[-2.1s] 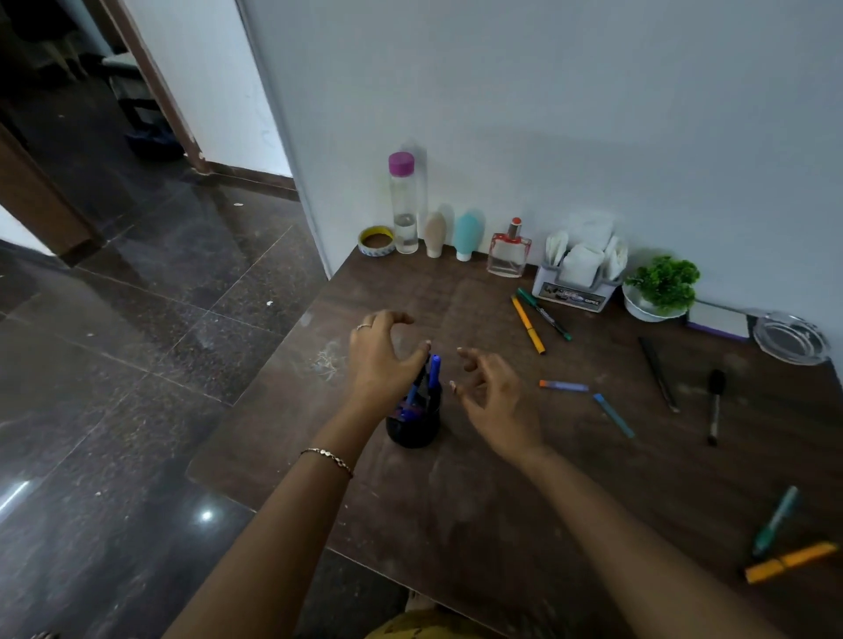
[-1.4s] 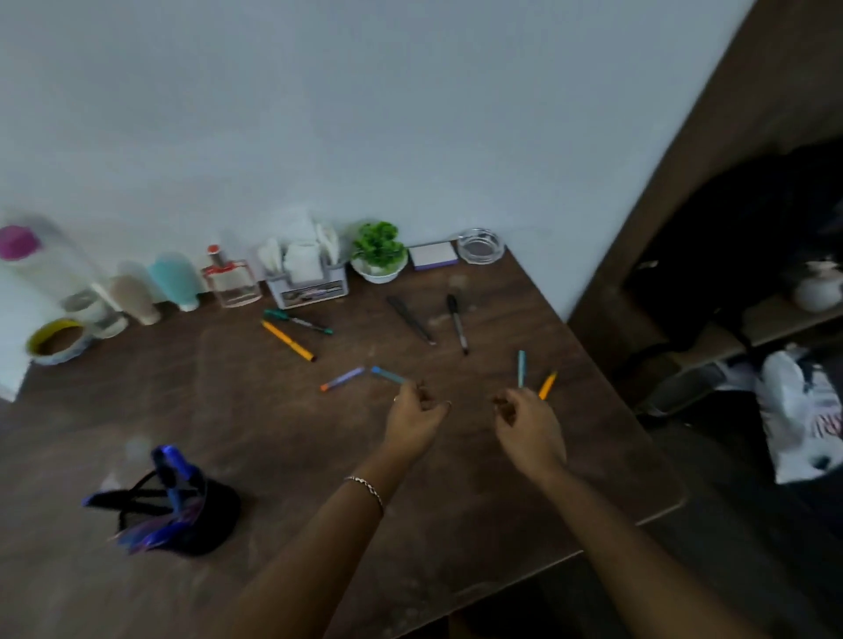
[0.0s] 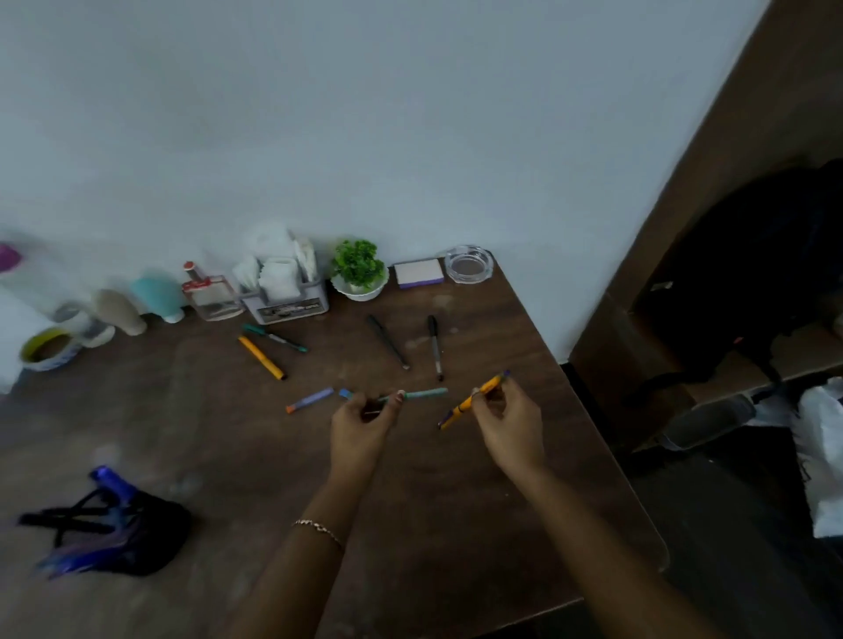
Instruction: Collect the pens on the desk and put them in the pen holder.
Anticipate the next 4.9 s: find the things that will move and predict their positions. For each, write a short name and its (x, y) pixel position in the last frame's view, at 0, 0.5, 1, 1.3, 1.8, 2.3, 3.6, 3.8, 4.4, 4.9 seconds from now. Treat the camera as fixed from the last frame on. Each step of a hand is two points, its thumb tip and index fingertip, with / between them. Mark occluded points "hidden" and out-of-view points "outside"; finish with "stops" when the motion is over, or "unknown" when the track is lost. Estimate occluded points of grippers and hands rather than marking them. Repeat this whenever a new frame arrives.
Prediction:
teal pen: (408, 395) (166, 440) (37, 523) (77, 512) hidden hidden hidden hidden hidden (66, 545)
orange pen: (473, 399) (279, 404) (130, 459) (133, 498) (124, 504) stops
clear pen with black cap: (435, 347) (435, 347) (435, 347) (435, 347) (435, 347) (435, 347) (435, 347) (435, 347) (443, 339) (415, 336)
left hand: (398, 395)/(394, 405) (106, 431)/(100, 407) outside (43, 522)/(39, 498) (32, 524)/(30, 535) (40, 504)/(19, 513) (398, 336)/(378, 340) (401, 336)/(381, 345) (396, 340)/(378, 342) (382, 347)/(372, 353)
right hand: (476, 393)/(480, 399) (265, 406)/(273, 357) (106, 455)/(89, 417) (116, 482)/(86, 457) (110, 487)/(73, 460) (125, 507)/(90, 463) (436, 347)/(447, 338) (431, 348)/(443, 340) (438, 344)/(444, 337) (411, 346)/(411, 343)

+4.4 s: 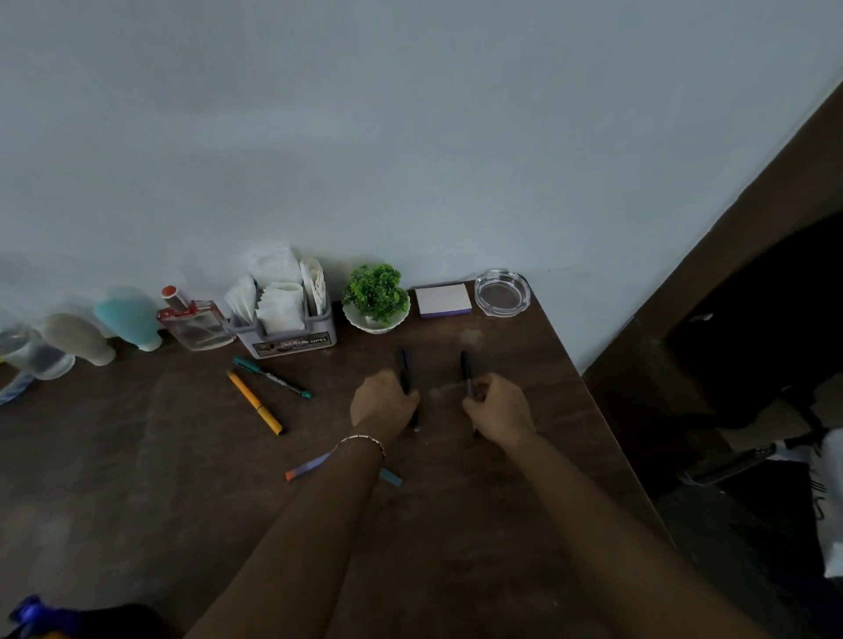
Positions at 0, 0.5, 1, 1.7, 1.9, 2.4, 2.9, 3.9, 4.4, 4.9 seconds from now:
black pen: (408, 389) (395, 402) (181, 605) outside outside outside hidden hidden hidden hidden
clear pen with black cap: (469, 386) (439, 386) (267, 517) (60, 617) (65, 613) (64, 624) hidden hidden hidden hidden
left hand: (415, 388)/(392, 389) (402, 406)/(389, 412) (208, 616)/(193, 608) outside outside outside outside (213, 392)/(193, 397) (256, 392)/(243, 400) (261, 399)/(245, 412)
right hand: (466, 397)/(472, 386) (435, 402)/(436, 399) (255, 550)/(252, 538) outside/(16, 630) outside/(15, 629) outside outside (283, 383)/(274, 373) (275, 369)/(275, 369) (287, 383)/(284, 374)

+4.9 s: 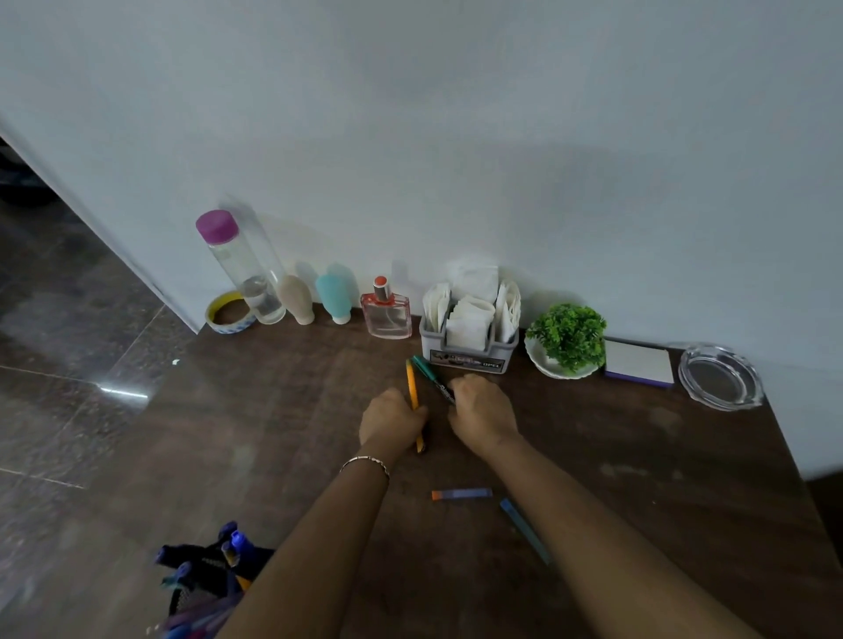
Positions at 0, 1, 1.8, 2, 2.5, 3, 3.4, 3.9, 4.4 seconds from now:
orange pen: (415, 404) (132, 506) (187, 584) (185, 598) (212, 593) (224, 575) stops
green-capped pen: (436, 382) (252, 489) (228, 559) (228, 566) (233, 568) (239, 575) (243, 580) (248, 587) (248, 587)
short light blue pen: (524, 530) (524, 530) (524, 530) (524, 530) (524, 530) (524, 530) (524, 530) (524, 530) (519, 511)
left hand: (425, 407)/(406, 412) (137, 498)/(145, 504) (173, 579)/(178, 555) (171, 572)/(180, 543) (193, 571)/(212, 543) (201, 566)/(212, 541) (270, 529)/(278, 503) (433, 524)/(437, 506) (445, 506)/(437, 484)
right hand: (454, 401)/(452, 390) (223, 522)/(231, 485) (206, 585)/(209, 564) (206, 590)/(197, 522) (216, 583)/(218, 545) (225, 594)/(225, 574) (304, 578)/(304, 549) (541, 558)/(540, 555) (516, 512)/(517, 488)

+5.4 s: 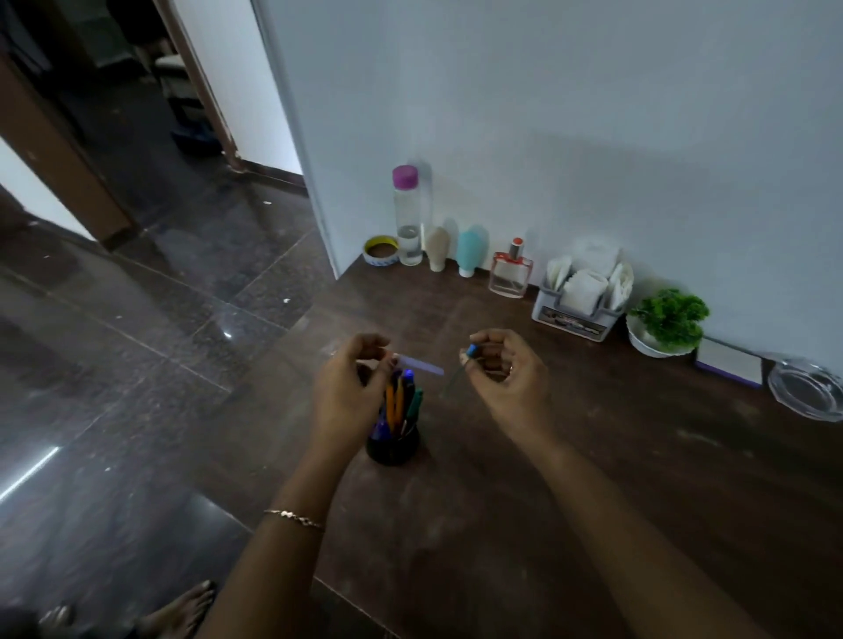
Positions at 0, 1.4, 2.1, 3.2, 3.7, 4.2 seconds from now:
black mesh pen holder: (393, 437) (393, 437) (409, 409) (410, 279) (415, 279) (420, 274)
short lavender pen with orange cap: (416, 364) (378, 402) (378, 402) (378, 402) (378, 402) hidden
left hand: (391, 356)/(388, 341) (335, 396)/(339, 386) (415, 426)/(390, 380) (407, 289)/(402, 251) (414, 287)/(406, 263) (415, 270)/(386, 231)
right hand: (464, 360)/(472, 342) (414, 388)/(422, 375) (415, 415)/(421, 375) (403, 282)/(424, 263) (408, 283)/(432, 263) (490, 275)/(524, 243)

